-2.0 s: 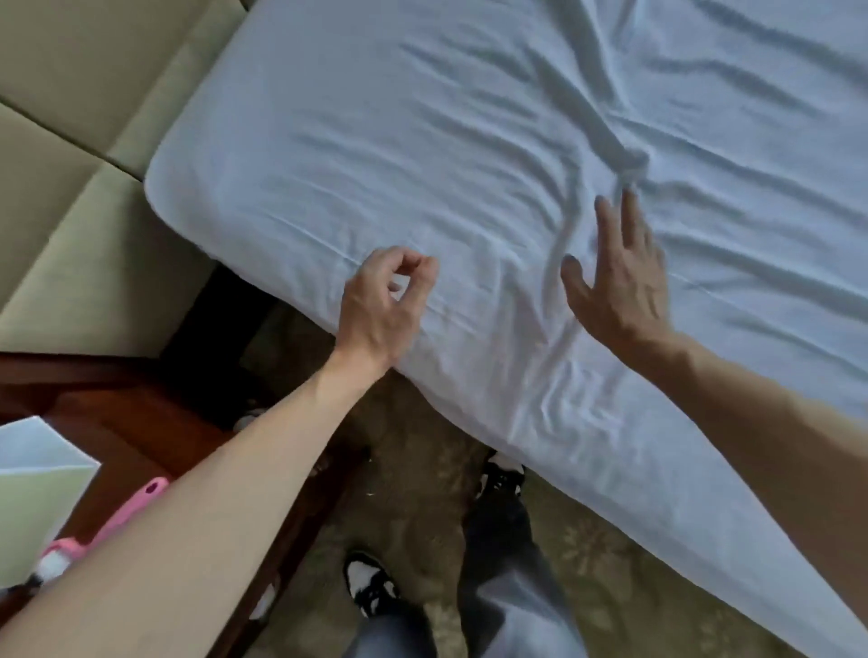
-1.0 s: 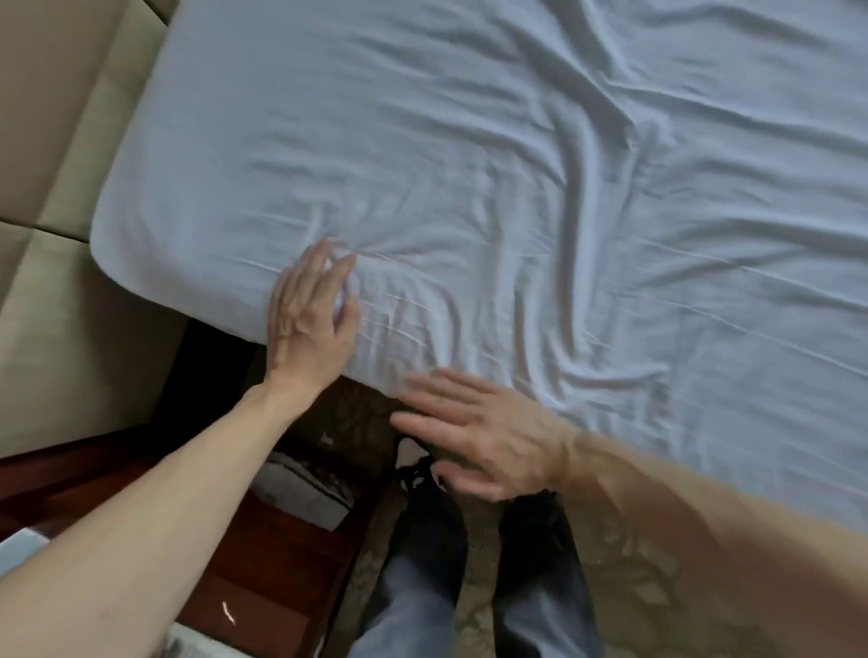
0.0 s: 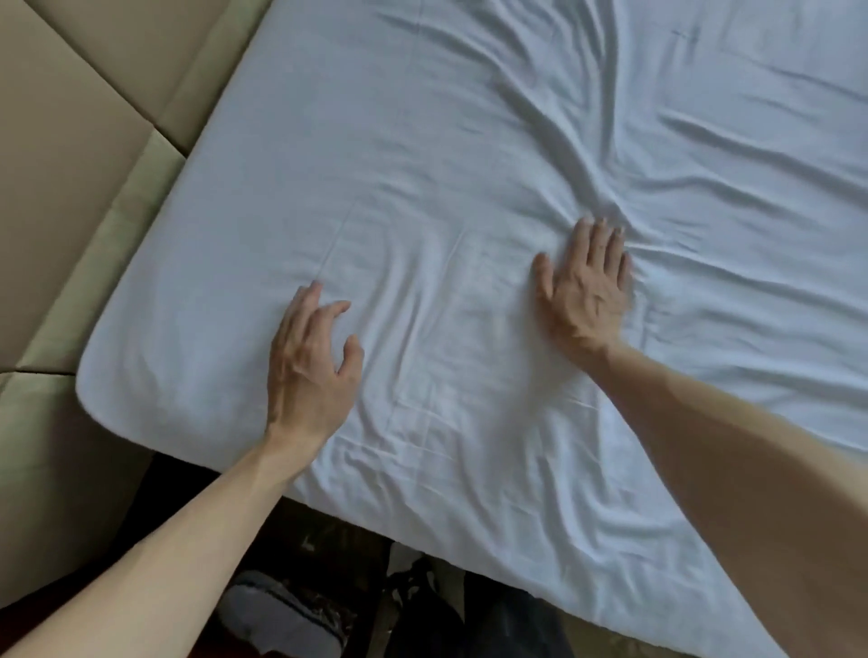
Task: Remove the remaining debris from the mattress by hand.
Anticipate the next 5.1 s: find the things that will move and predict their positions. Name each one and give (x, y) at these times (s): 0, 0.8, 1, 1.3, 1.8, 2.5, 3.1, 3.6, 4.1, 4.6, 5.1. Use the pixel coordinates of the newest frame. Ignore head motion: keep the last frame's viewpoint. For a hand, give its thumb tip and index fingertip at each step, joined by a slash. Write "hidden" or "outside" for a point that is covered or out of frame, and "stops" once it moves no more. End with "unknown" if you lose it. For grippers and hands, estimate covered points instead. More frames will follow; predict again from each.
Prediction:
white bed sheet: (502, 285) (562, 204) (573, 229) (612, 276) (669, 355) (740, 404) (682, 316) (588, 210) (530, 135) (447, 128) (497, 220)
left hand: (348, 339)/(343, 307) (478, 253)/(469, 233) (518, 253)/(505, 225) (599, 305)/(575, 252) outside outside (617, 287)/(590, 244) (513, 143)/(496, 103) (301, 132)/(284, 101) (190, 218)/(163, 202) (218, 381)/(167, 349)
right hand: (544, 259)/(589, 227) (497, 459)/(458, 433) (611, 279)/(625, 228) outside/(558, 555) (820, 476)/(854, 447) outside (768, 388)/(793, 342) (577, 231)/(598, 194) (476, 172)/(515, 138) (291, 339)/(244, 281) (419, 388)/(404, 340)

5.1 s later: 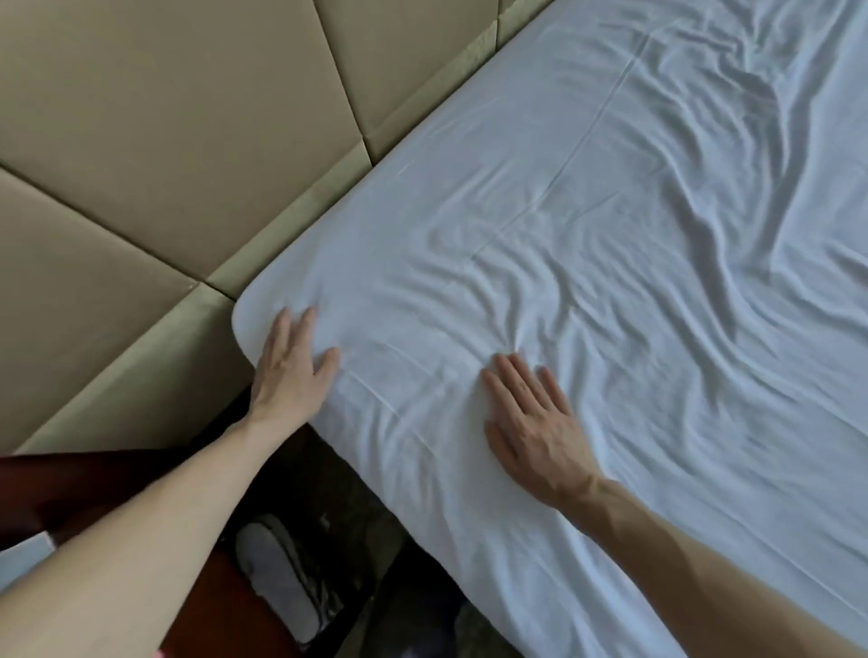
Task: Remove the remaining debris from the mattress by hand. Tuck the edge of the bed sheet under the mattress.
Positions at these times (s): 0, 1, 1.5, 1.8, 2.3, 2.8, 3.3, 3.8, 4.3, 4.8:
white bed sheet: (624, 298) (624, 623) outside outside outside outside outside (634, 638) (592, 639) outside
left hand: (334, 347)/(307, 308) outside/(457, 641) outside/(542, 616) outside outside outside/(508, 630) (515, 621)/(500, 597) (504, 611)/(502, 622) (497, 628)/(494, 649) (452, 652)/(486, 581)
right hand: (492, 421)/(494, 373) outside outside outside outside outside outside outside (517, 646)/(511, 646) outside

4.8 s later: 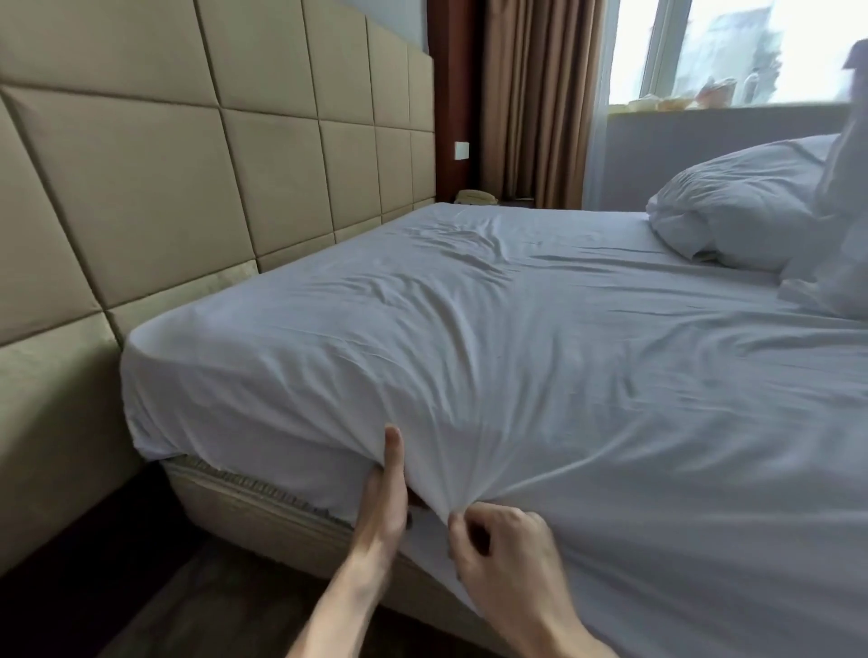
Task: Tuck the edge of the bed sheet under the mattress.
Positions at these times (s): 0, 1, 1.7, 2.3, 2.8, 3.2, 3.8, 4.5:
white bed sheet: (515, 373) (512, 375) (507, 369) (447, 320) (459, 290) (449, 295) (414, 286) (385, 280)
left hand: (393, 421)/(417, 431) (330, 448)/(359, 481) (273, 369)/(278, 401) (203, 335)/(205, 378) (181, 355)/(203, 387) (173, 368)/(186, 392) (151, 346)/(147, 370) (125, 337)/(116, 360)
right hand: (456, 513)/(470, 537) (455, 511)/(454, 542) (412, 446)/(445, 488) (314, 322)/(353, 331) (327, 327)/(330, 327) (316, 313)/(327, 313) (274, 308)/(272, 318) (187, 283)/(223, 301)

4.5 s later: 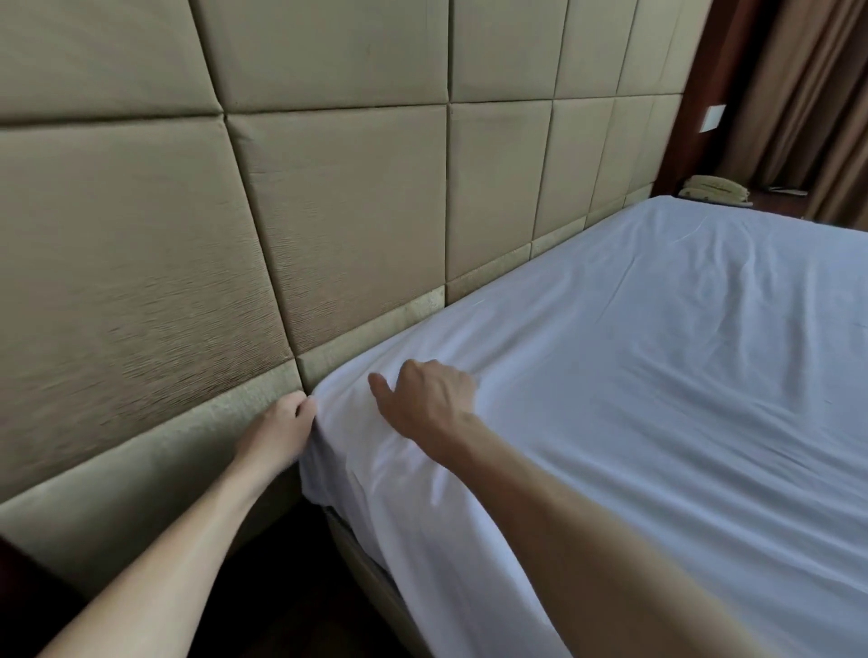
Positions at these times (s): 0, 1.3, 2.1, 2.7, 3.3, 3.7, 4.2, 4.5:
white bed sheet: (637, 407) (661, 414) (760, 538) outside outside outside outside outside
left hand: (310, 397)/(298, 426) (299, 385)/(299, 414) (350, 488)/(361, 505) (490, 579)/(493, 598) outside outside outside outside
right hand: (381, 367)/(416, 396) (399, 449)/(410, 404) (482, 621)/(495, 522) outside outside outside outside outside

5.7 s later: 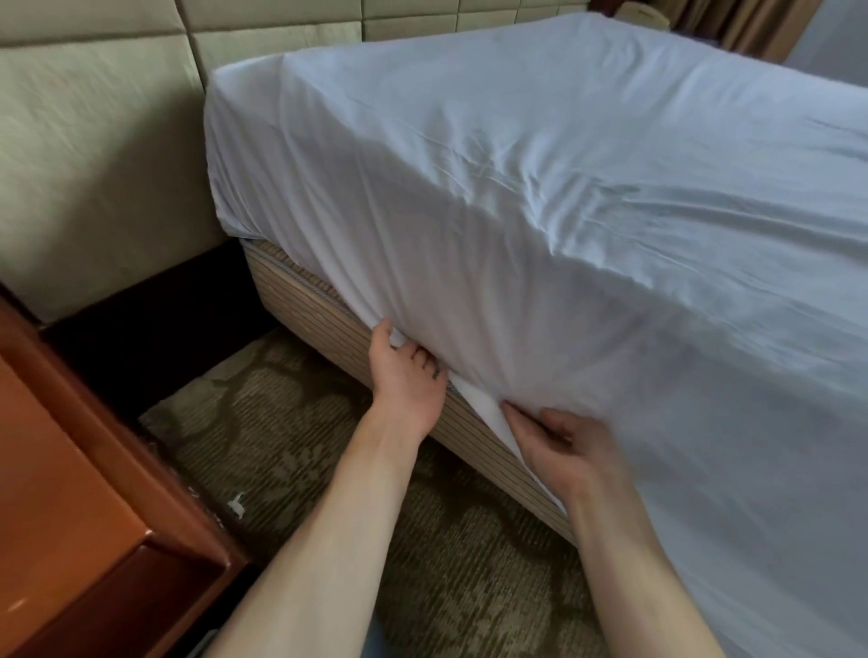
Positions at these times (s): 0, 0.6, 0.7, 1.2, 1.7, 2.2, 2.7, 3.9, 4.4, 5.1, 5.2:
white bed sheet: (583, 237) (576, 238) (579, 237) (588, 242) (589, 247) (584, 253) (580, 254) (559, 244) (574, 243) (572, 252) (567, 247)
left hand: (397, 313)/(425, 333) (420, 329)/(435, 323) (419, 324)/(433, 326) (418, 333)/(441, 335) (423, 341)/(442, 357) (452, 337)/(490, 370) (452, 345)/(496, 366) (375, 283)/(394, 296) (376, 281)/(405, 293) (438, 338)/(465, 371) (456, 337)/(493, 372)
right hand: (548, 402)/(530, 390) (532, 437)/(527, 410) (539, 430)/(531, 408) (560, 460)/(551, 428) (561, 463)/(555, 425) (557, 452)/(557, 417) (551, 438)/(556, 403) (539, 418)/(542, 389) (541, 416)/(550, 380) (540, 417)/(541, 387) (539, 416)/(538, 387)

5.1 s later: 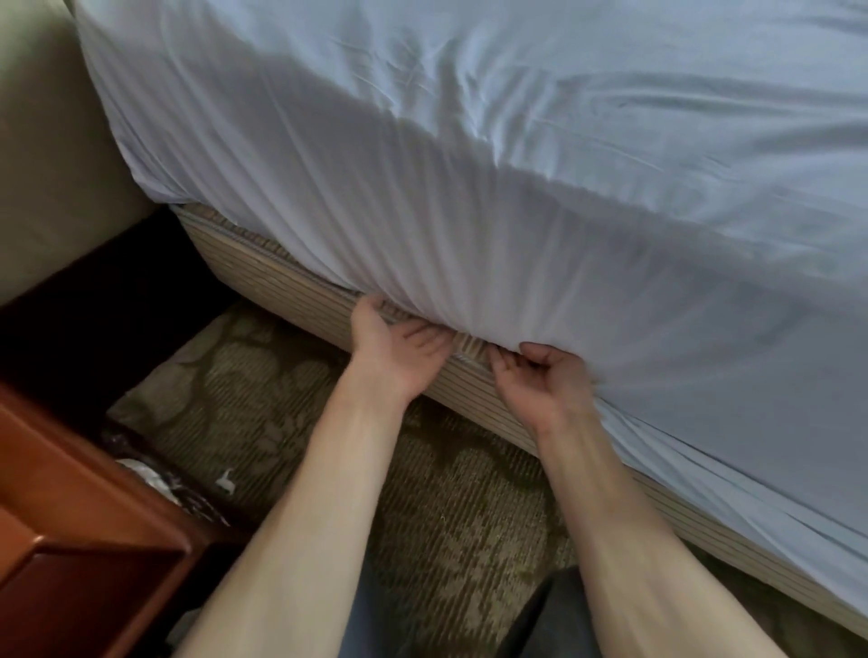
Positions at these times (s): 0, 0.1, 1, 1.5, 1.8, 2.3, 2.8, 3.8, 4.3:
white bed sheet: (529, 170) (522, 164) (610, 180) (680, 220) (672, 215) (702, 221) (693, 231) (690, 234) (704, 231)
left hand: (395, 285)/(432, 317) (413, 280)/(461, 314) (537, 356)/(541, 351) (591, 381)/(583, 391) (558, 345)/(568, 378) (540, 331)/(568, 341) (535, 342)/(555, 378) (560, 359)/(611, 377) (589, 380)/(631, 415)
right hand: (512, 353)/(512, 323) (511, 353)/(509, 323) (795, 465)/(764, 460) (803, 462)/(758, 463) (754, 455)/(728, 453) (794, 469)/(755, 442) (790, 457)/(766, 429) (783, 454)/(756, 414) (774, 451)/(746, 421)

